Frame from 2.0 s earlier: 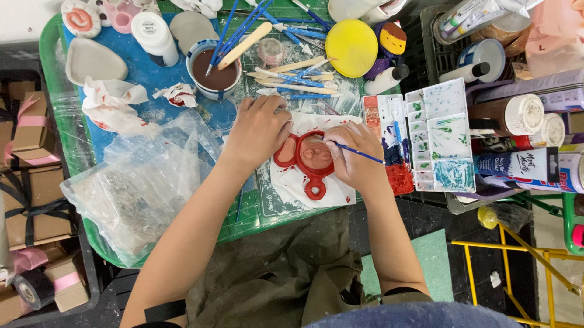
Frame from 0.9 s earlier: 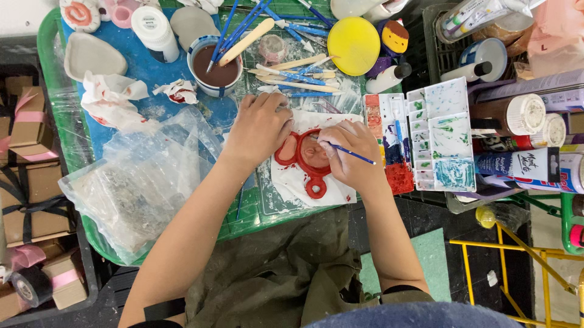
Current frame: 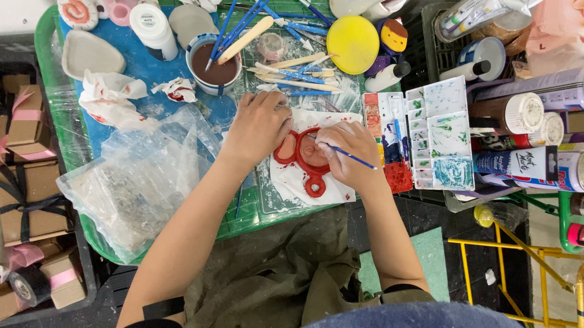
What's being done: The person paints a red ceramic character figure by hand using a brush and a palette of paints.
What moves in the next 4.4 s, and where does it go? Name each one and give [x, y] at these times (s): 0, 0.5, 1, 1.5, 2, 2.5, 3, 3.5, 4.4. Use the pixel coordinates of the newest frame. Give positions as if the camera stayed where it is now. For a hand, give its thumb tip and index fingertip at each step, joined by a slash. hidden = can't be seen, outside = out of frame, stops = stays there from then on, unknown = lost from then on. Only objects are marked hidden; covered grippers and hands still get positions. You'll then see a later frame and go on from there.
blue paintbrush: [349, 156] [356, 149] [359, 150] [351, 148] [361, 152] [349, 149] [362, 151] stops
right hand: [321, 145]/[321, 140] [328, 139]/[329, 136] [329, 138]/[330, 136] [324, 137]/[327, 135] [331, 139]/[332, 136] [324, 138]/[326, 137] [333, 139]/[336, 138] stops

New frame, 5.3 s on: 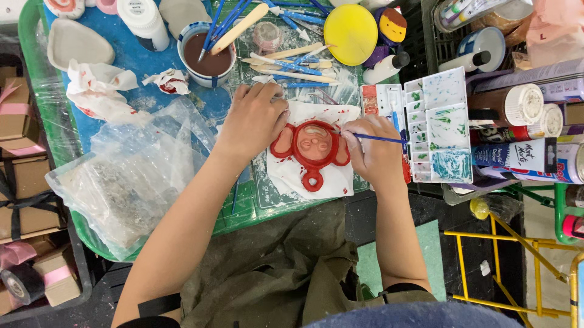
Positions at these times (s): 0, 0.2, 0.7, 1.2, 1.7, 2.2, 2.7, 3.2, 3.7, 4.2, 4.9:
blue paintbrush: [372, 138] [371, 138] [359, 138] [391, 147] [366, 214] [359, 124] [366, 134] [358, 194] [367, 149] [360, 134] [365, 184]
red ceramic character figure: [314, 146] [314, 146] [314, 146] [314, 146] [314, 146] [314, 143] [309, 126] [320, 128] [316, 143] [313, 140] [306, 140]
white paper towel sheet with red stains: [311, 153] [311, 153] [311, 153] [311, 153] [311, 153] [314, 149] [309, 134] [312, 131] [312, 145] [309, 143] [308, 139]
left hand: [285, 115]/[282, 111] [285, 115]/[281, 110] [284, 116]/[281, 111] [284, 116]/[280, 113] [265, 140]/[262, 135] [285, 186]/[288, 175] [257, 162]/[265, 144] [276, 91]/[281, 89] [271, 190]/[269, 174] [253, 168]/[259, 157] [255, 131]/[259, 114]
right hand: [347, 132]/[348, 130] [343, 131]/[344, 131] [335, 131]/[339, 130] [380, 139]/[373, 141] [355, 196]/[361, 196] [351, 115]/[359, 100] [359, 124]/[370, 111] [343, 176]/[354, 172] [356, 133]/[368, 129] [348, 124]/[359, 118] [354, 162]/[363, 160]

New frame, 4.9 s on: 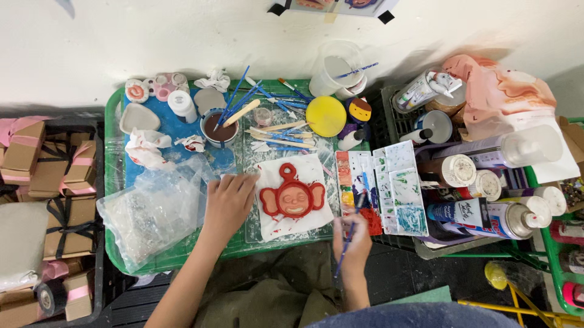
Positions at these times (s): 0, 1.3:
blue paintbrush: [348, 241] [328, 241]
left hand: [252, 189]/[255, 177] [250, 206]/[254, 190]
right hand: [337, 220]/[345, 219] [319, 222]/[329, 220]

